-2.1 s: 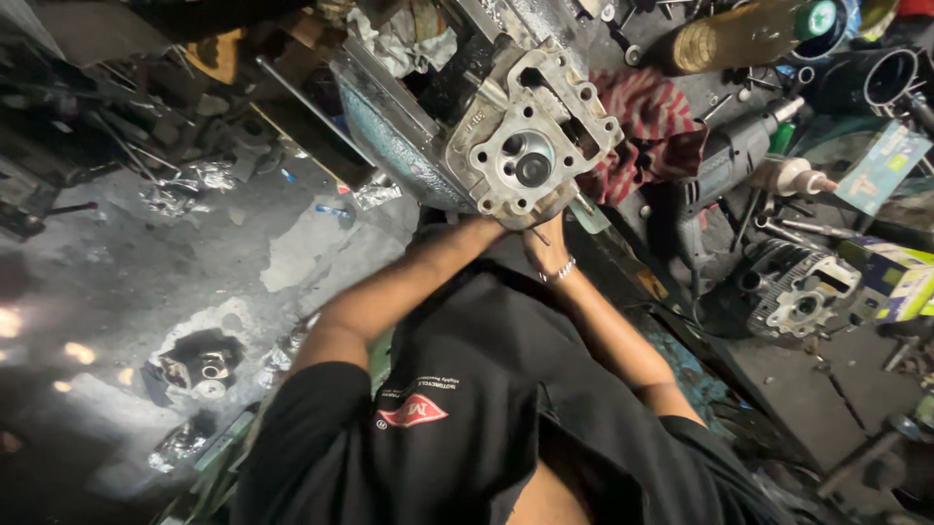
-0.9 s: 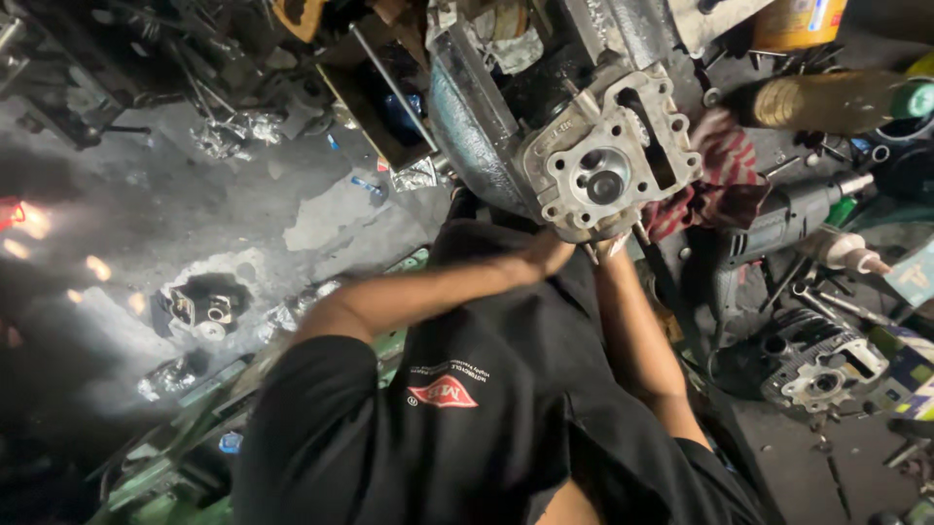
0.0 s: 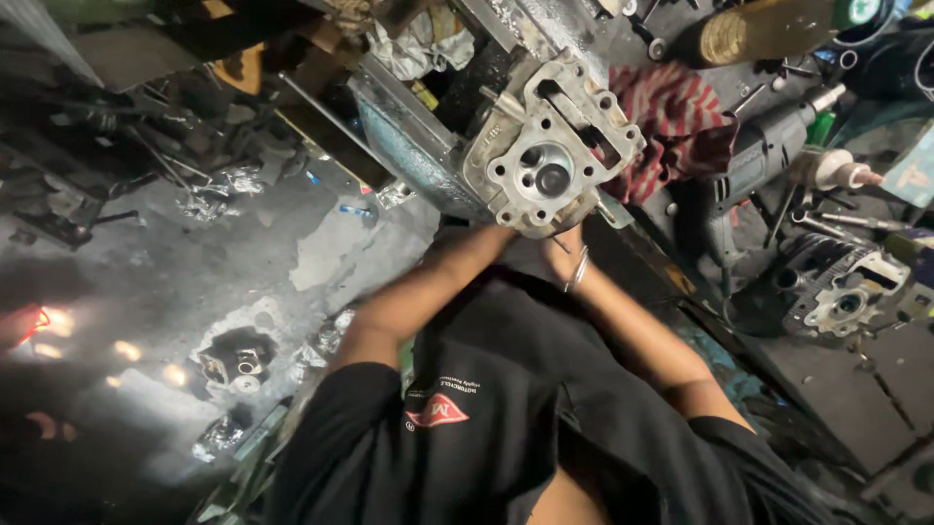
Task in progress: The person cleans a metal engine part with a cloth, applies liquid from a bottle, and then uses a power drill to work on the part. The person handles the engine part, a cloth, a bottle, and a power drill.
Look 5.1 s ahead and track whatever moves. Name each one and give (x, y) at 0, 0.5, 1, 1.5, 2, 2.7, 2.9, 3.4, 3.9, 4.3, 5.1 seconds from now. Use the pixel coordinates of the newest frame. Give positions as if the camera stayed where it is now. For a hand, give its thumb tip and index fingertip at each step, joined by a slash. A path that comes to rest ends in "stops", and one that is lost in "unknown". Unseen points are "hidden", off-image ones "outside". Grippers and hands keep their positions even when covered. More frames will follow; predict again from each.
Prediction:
right hand: (538, 174)/(547, 139) (536, 186)/(537, 155) (524, 191)/(524, 161) (529, 152)/(535, 115) (541, 155)/(547, 120) (525, 172)/(538, 133) (620, 106)/(666, 61) (647, 166)/(619, 163) (593, 231)/(592, 195) (608, 205)/(606, 133) (540, 179)/(556, 148)

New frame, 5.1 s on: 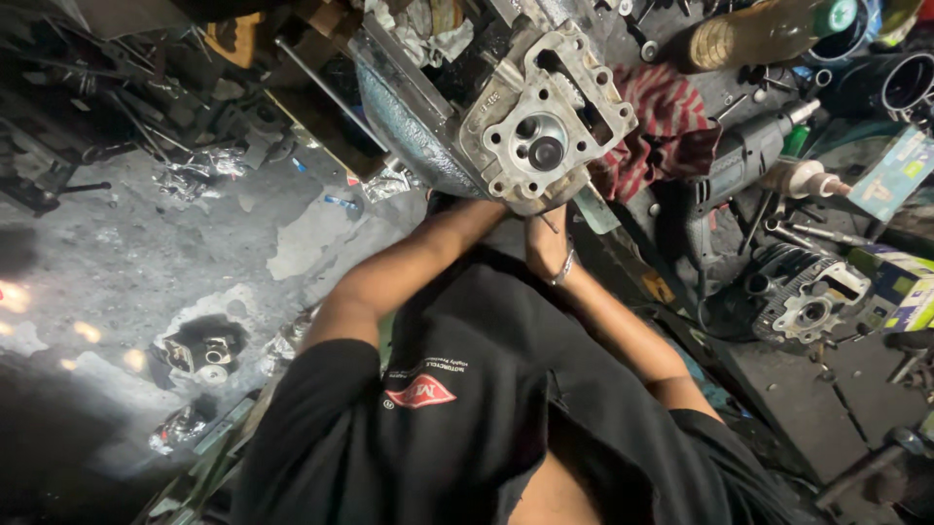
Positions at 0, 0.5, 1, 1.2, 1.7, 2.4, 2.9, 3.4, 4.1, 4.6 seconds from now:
grey power drill: (741, 157) (741, 157) (741, 157) (741, 157) (741, 157) (741, 157) (741, 157) (741, 157) (711, 135) (710, 185)
red and grey striped cloth: (660, 128) (660, 128) (660, 128) (660, 128) (660, 128) (660, 128) (660, 128) (660, 128) (660, 128) (631, 108)
left hand: (589, 141)/(589, 108) (570, 165)/(571, 134) (565, 186)/(565, 158) (576, 173)/(577, 142) (582, 141)/(585, 110) (546, 189)/(560, 171) (458, 187)/(466, 175) (584, 224)/(591, 224) (595, 211)/(601, 206) (623, 139)/(610, 76)
right hand: (530, 174)/(547, 145) (523, 153)/(538, 117) (530, 157)/(535, 126) (520, 178)/(545, 134) (557, 149)/(567, 124) (569, 83)/(561, 72) (539, 173)/(534, 170) (655, 200)/(706, 182) (650, 178)/(675, 155) (657, 239)/(680, 207)

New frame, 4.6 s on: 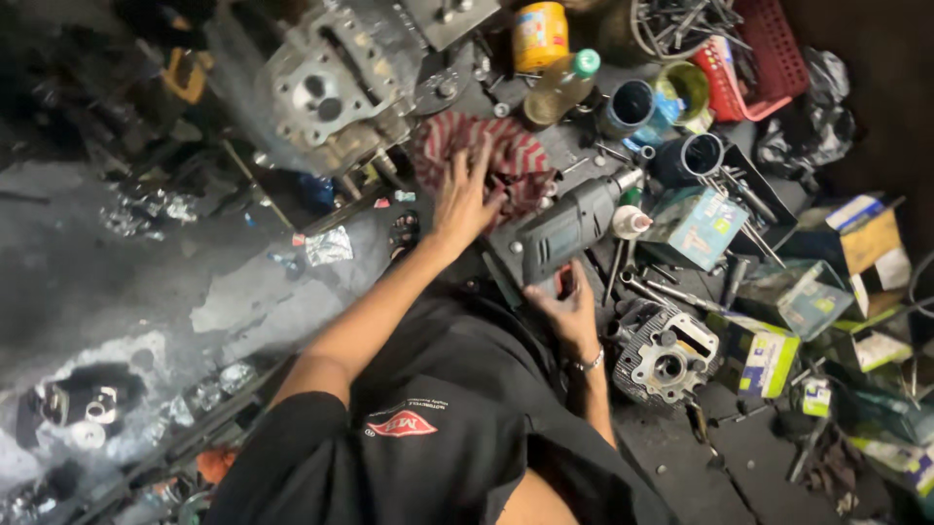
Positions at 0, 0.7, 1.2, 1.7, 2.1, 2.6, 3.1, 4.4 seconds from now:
grey power drill: (562, 233) (625, 301) (459, 267) (446, 245) (444, 233) (440, 228) stops
red and grey striped cloth: (489, 157) (581, 164) stops
left hand: (500, 196)/(482, 138) (585, 214)/(606, 195) (481, 275)/(473, 241) (469, 223)/(457, 215) (459, 201)/(447, 194) (459, 194)/(444, 186) (457, 190)/(442, 190) (451, 186)/(447, 194)
right hand: (527, 288)/(549, 261) (544, 358)/(593, 324) (478, 307)/(476, 281) (462, 266)/(461, 256) (456, 254)/(454, 261) (452, 245)/(454, 237) (425, 256)/(448, 250) (443, 248)/(455, 236)

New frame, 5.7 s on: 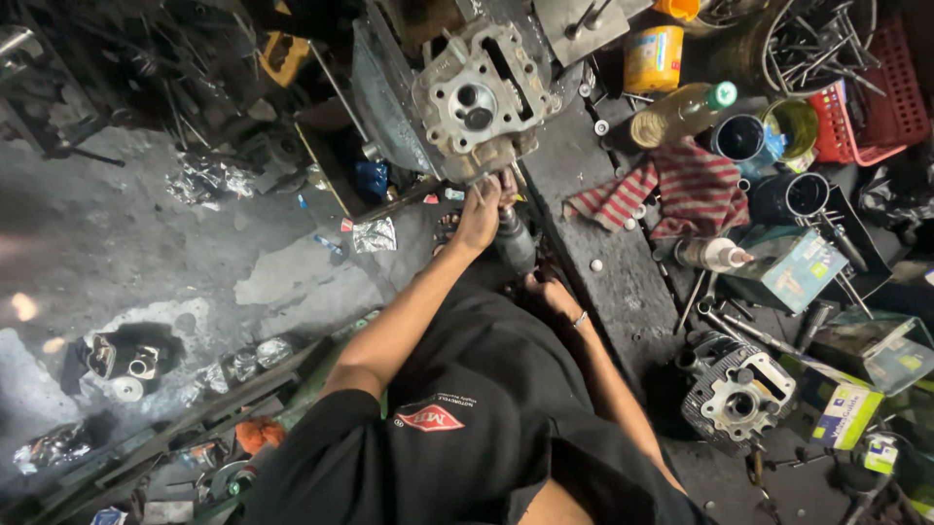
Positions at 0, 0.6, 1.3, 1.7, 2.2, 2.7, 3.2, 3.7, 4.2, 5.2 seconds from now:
left hand: (499, 168)/(510, 186) (507, 187)/(517, 197) (504, 189)/(514, 199) (501, 174)/(513, 188) (500, 179)/(515, 184) (499, 177)/(516, 180) (498, 170)/(518, 172) (492, 171)/(518, 173) stops
right hand: (512, 265)/(512, 258) (524, 278)/(521, 277) (518, 280)/(515, 281) (517, 276)/(517, 275) (521, 273)/(519, 274) (520, 273)/(521, 265) (524, 272)/(522, 271) (526, 274)/(524, 272) (526, 277)/(524, 274) (529, 275)/(526, 261)

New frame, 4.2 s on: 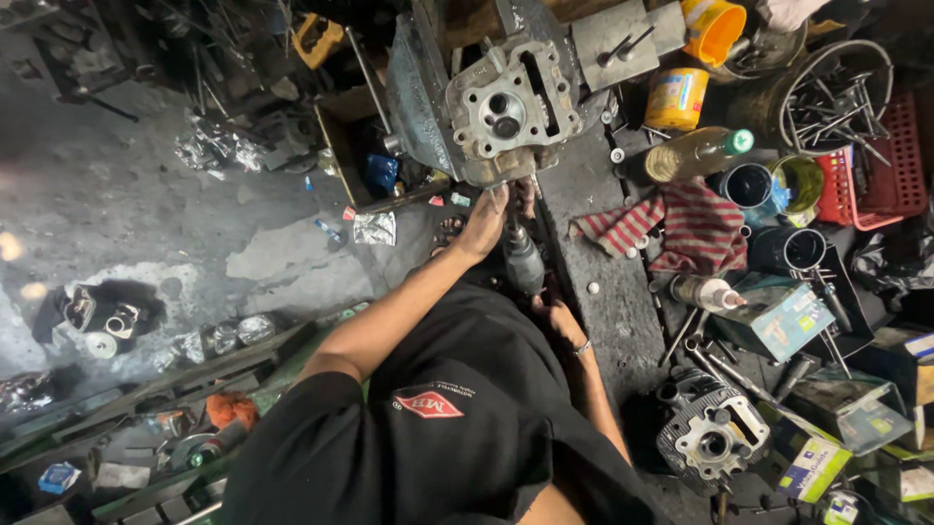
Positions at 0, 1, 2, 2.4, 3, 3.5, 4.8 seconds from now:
left hand: (506, 179)/(530, 186) (499, 180)/(530, 184) (498, 178)/(528, 179) (500, 177)/(528, 178) (502, 178)/(515, 164) (501, 176)/(517, 160) (509, 192)/(518, 203)

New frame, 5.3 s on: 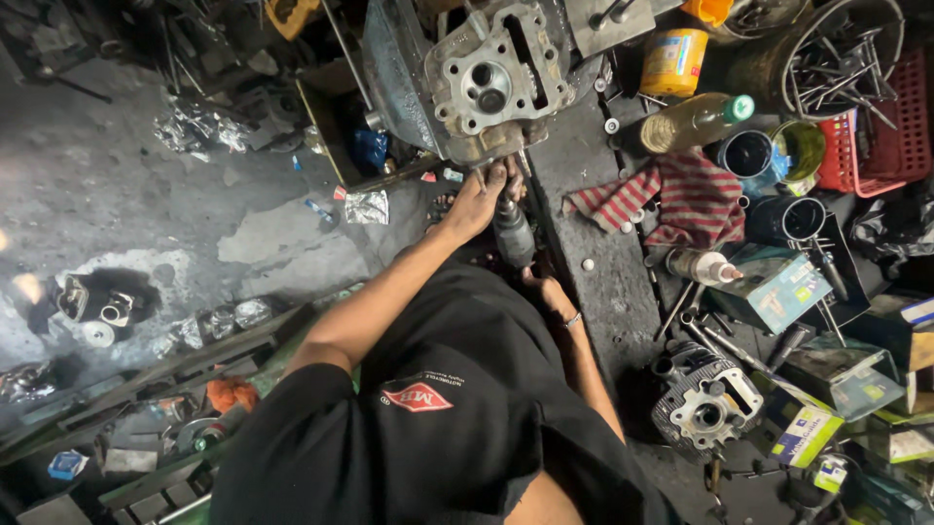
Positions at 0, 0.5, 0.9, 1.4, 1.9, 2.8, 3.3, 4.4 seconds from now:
right hand: (511, 261)/(509, 265) (510, 265)/(512, 267) (516, 268)/(515, 247) (511, 269)/(511, 249) (514, 269)/(516, 262) (511, 267)/(513, 262) (512, 269)/(511, 261) (515, 265)/(528, 236)

